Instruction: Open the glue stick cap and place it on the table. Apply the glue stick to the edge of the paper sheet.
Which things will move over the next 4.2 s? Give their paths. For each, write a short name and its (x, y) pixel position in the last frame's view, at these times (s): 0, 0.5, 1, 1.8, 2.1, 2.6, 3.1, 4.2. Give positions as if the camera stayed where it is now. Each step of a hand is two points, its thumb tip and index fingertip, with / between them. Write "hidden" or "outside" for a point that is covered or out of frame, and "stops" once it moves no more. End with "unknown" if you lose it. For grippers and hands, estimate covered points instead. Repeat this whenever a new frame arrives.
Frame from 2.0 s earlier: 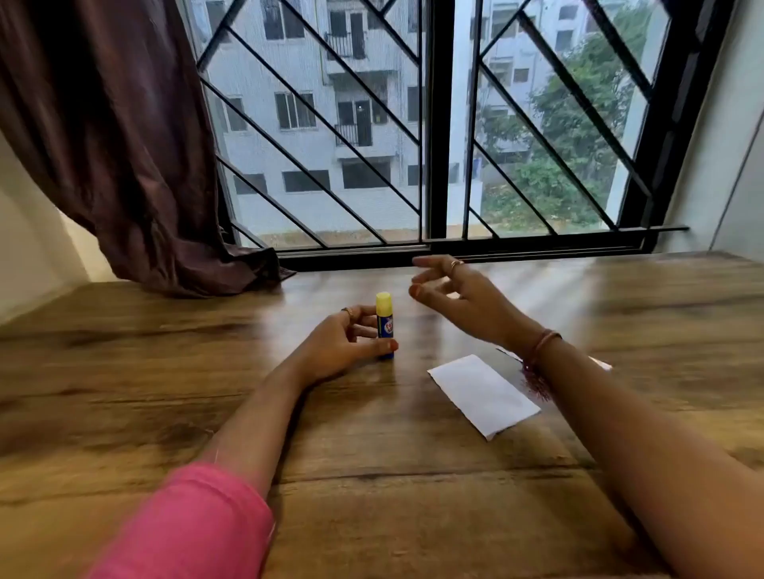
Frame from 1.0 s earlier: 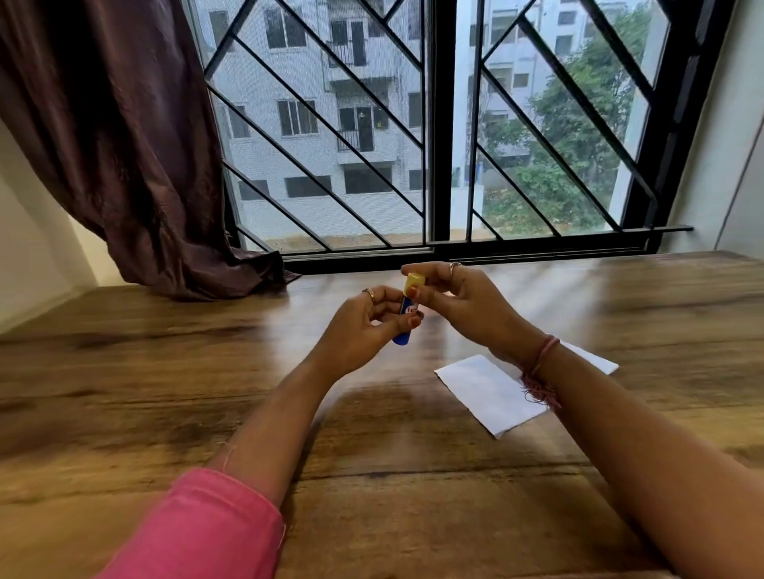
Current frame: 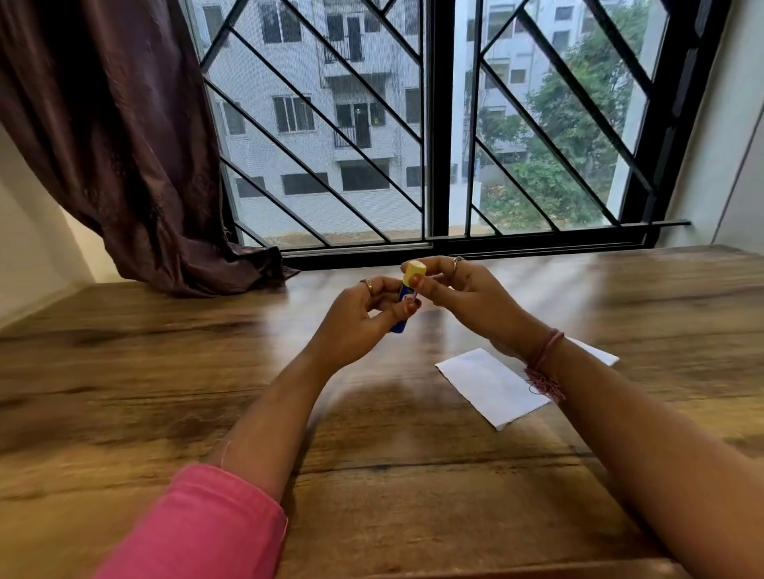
blue glue stick: (403, 306) (403, 304) (377, 297) (377, 287) (390, 283) (401, 285) (407, 293) (417, 300)
yellow glue stick cap: (414, 273) (427, 285) (415, 354) (404, 403) stops
left hand: (414, 305)/(413, 292) (413, 311)/(415, 296) (387, 302)/(377, 288) (384, 287)/(377, 279) (391, 284)/(391, 274) (403, 288)/(404, 278) (410, 295)/(408, 286) (422, 302)/(419, 288)
right hand: (413, 280)/(405, 270) (411, 291)/(412, 281) (413, 379)/(400, 348) (413, 356)/(408, 335) (395, 327)/(406, 315) (393, 318)/(403, 320) (389, 337)/(407, 332) (413, 343)/(414, 313)

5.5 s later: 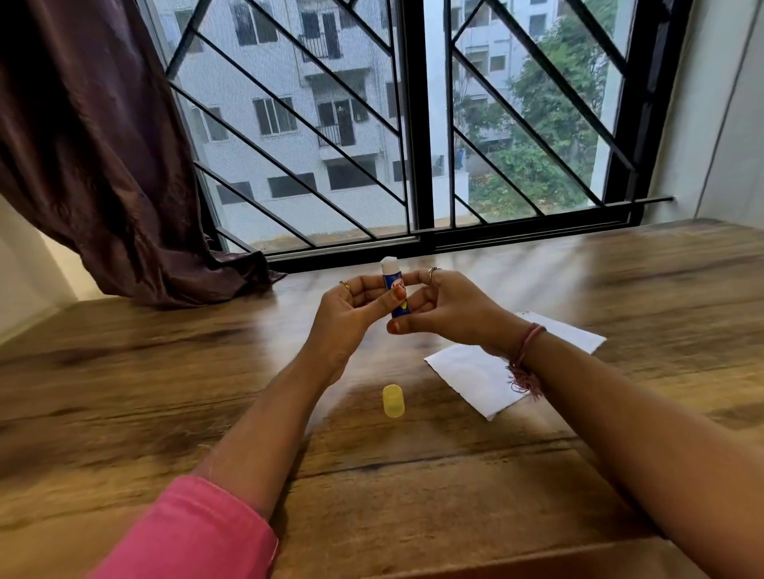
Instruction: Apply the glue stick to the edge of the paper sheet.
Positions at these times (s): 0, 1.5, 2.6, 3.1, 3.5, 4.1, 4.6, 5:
blue glue stick: (395, 289) (392, 287) (394, 290) (396, 285) (420, 280) (550, 305) (562, 306) (559, 314)
white paper sheet: (480, 377) (480, 377) (480, 377) (480, 377) (480, 377) (484, 377) (491, 396) (502, 411)
left hand: (399, 294)/(397, 282) (394, 292)/(394, 279) (399, 298)/(396, 285) (398, 293)/(396, 281) (369, 279)/(371, 264) (481, 392)/(491, 373) (526, 460)/(532, 432) (485, 438)/(496, 401)
right hand: (392, 331)/(390, 289) (398, 330)/(390, 297) (401, 332)/(389, 300) (393, 314)/(391, 280) (421, 306)/(420, 277) (556, 315)/(539, 294) (559, 307)/(541, 306) (557, 313)/(535, 315)

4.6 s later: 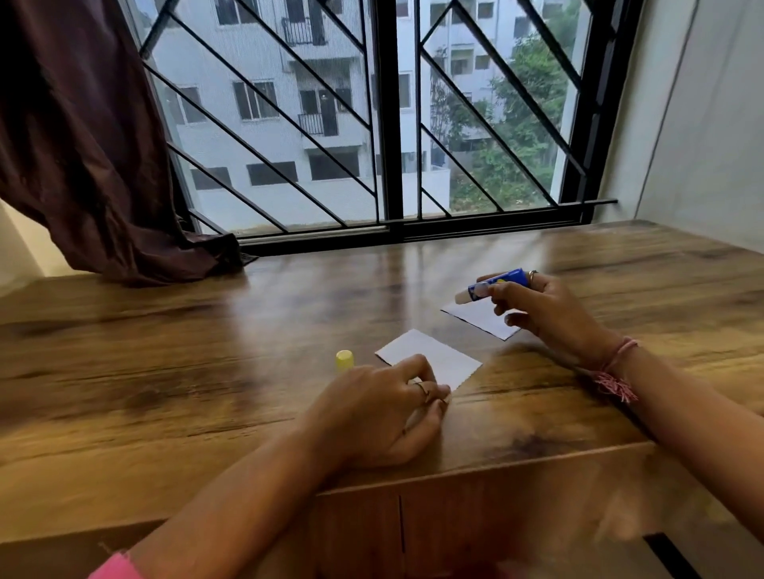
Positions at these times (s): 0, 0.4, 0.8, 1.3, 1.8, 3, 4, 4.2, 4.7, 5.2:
blue glue stick: (493, 285) (488, 291) (482, 289) (459, 303) (442, 321) (437, 339) (442, 333) (442, 332) (447, 329) (451, 326)
white paper sheet: (430, 361) (439, 374) (457, 380) stops
left hand: (443, 401)/(457, 386) (415, 388)/(430, 361) (449, 408)/(439, 397) (421, 389)/(438, 370) (426, 415)/(438, 372) (411, 389)/(435, 370) stops
right hand: (489, 286)/(477, 286) (485, 290)/(470, 292) (478, 293)/(462, 289) (447, 308)/(437, 306) (428, 326)/(429, 329) (419, 345)/(420, 344) (425, 341)/(429, 342) (428, 340)/(430, 341) (430, 337)/(436, 339) (433, 333)/(440, 335)

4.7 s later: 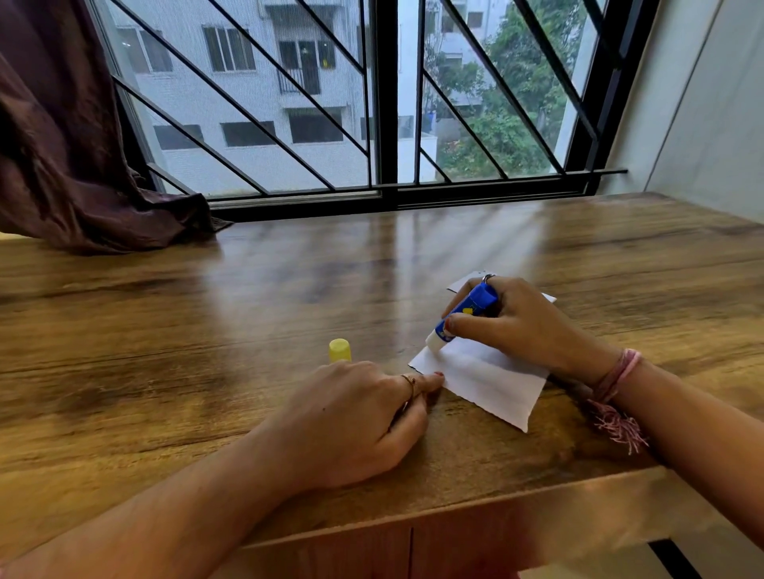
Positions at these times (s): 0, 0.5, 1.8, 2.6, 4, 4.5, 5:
blue glue stick: (463, 314) (466, 311) (475, 300) (475, 299) (534, 316) (510, 299) (506, 306)
white paper sheet: (481, 378) (480, 378) (481, 376) (480, 375) (465, 378) stops
left hand: (429, 390)/(457, 361) (431, 391)/(459, 365) (432, 387)/(453, 368) (433, 392)/(445, 382) (499, 408)/(455, 361) (464, 379)/(456, 344) (463, 381)/(449, 351)
right hand: (442, 323)/(448, 325) (445, 318)/(453, 321) (455, 303)/(470, 308) (456, 302)/(468, 308) (525, 324)/(504, 312) (497, 303)/(495, 306) (488, 309)/(489, 313)

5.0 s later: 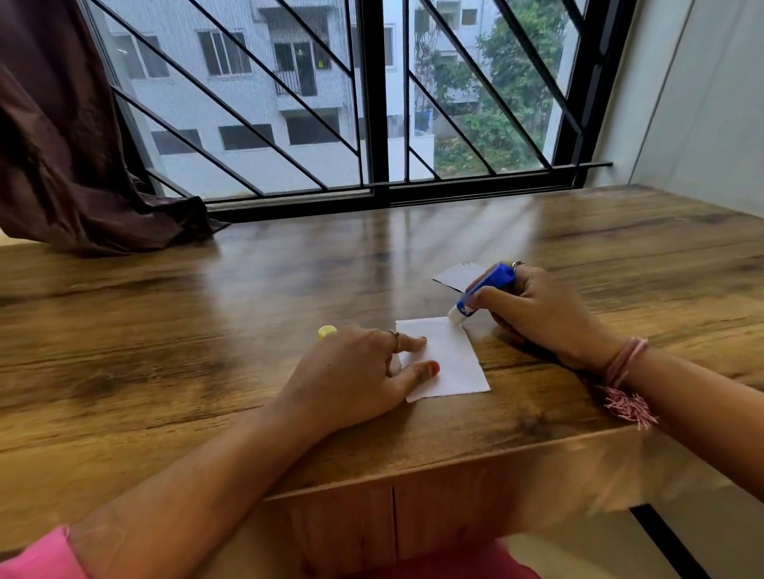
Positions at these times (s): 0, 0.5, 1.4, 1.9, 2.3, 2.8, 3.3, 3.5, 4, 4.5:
blue glue stick: (482, 291) (482, 292) (487, 297) (488, 299) (490, 312) (490, 316) (489, 319) (491, 317) (494, 322) (496, 334)
left hand: (440, 359)/(430, 334) (442, 361)/(431, 335) (440, 362)/(430, 333) (439, 360)/(429, 334) (437, 361)/(417, 355) (438, 359)/(412, 360) (441, 362)/(433, 336) stops
right hand: (465, 294)/(467, 299) (468, 295)/(471, 297) (471, 300)/(477, 304) (473, 304)/(479, 308) (473, 312)/(478, 320) (474, 314)/(475, 321) (477, 320)/(475, 325) (483, 318)/(474, 323) (484, 325)/(477, 328) (482, 337)/(480, 335)

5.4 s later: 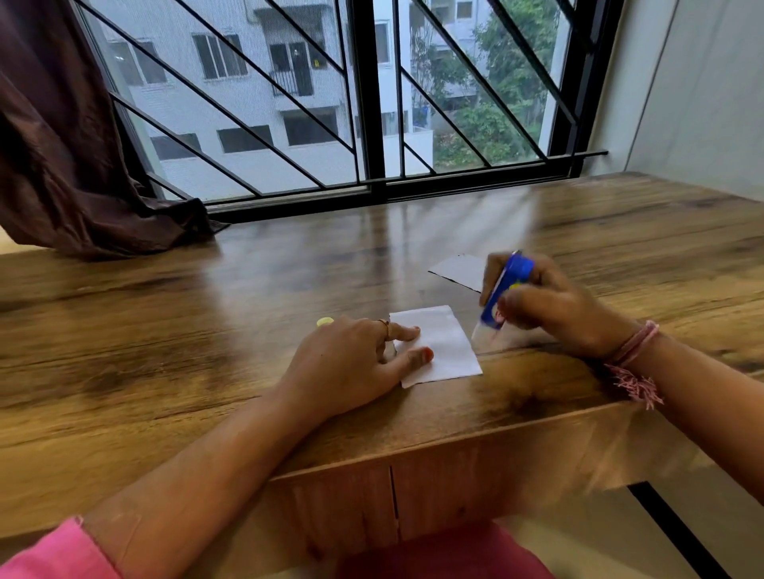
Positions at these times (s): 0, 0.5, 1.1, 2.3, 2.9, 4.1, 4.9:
blue glue stick: (503, 297) (515, 262) (507, 269) (499, 300) (496, 299) (476, 323) (471, 325)
left hand: (432, 346)/(425, 325) (404, 320)/(414, 309) (403, 354)/(434, 343) (405, 349)/(436, 335) stops
right hand: (492, 304)/(490, 307) (507, 258)/(505, 271) (500, 264)/(495, 276) (482, 297)/(491, 314) (482, 300)/(489, 310) (462, 327)/(457, 332) (455, 329)/(455, 333)

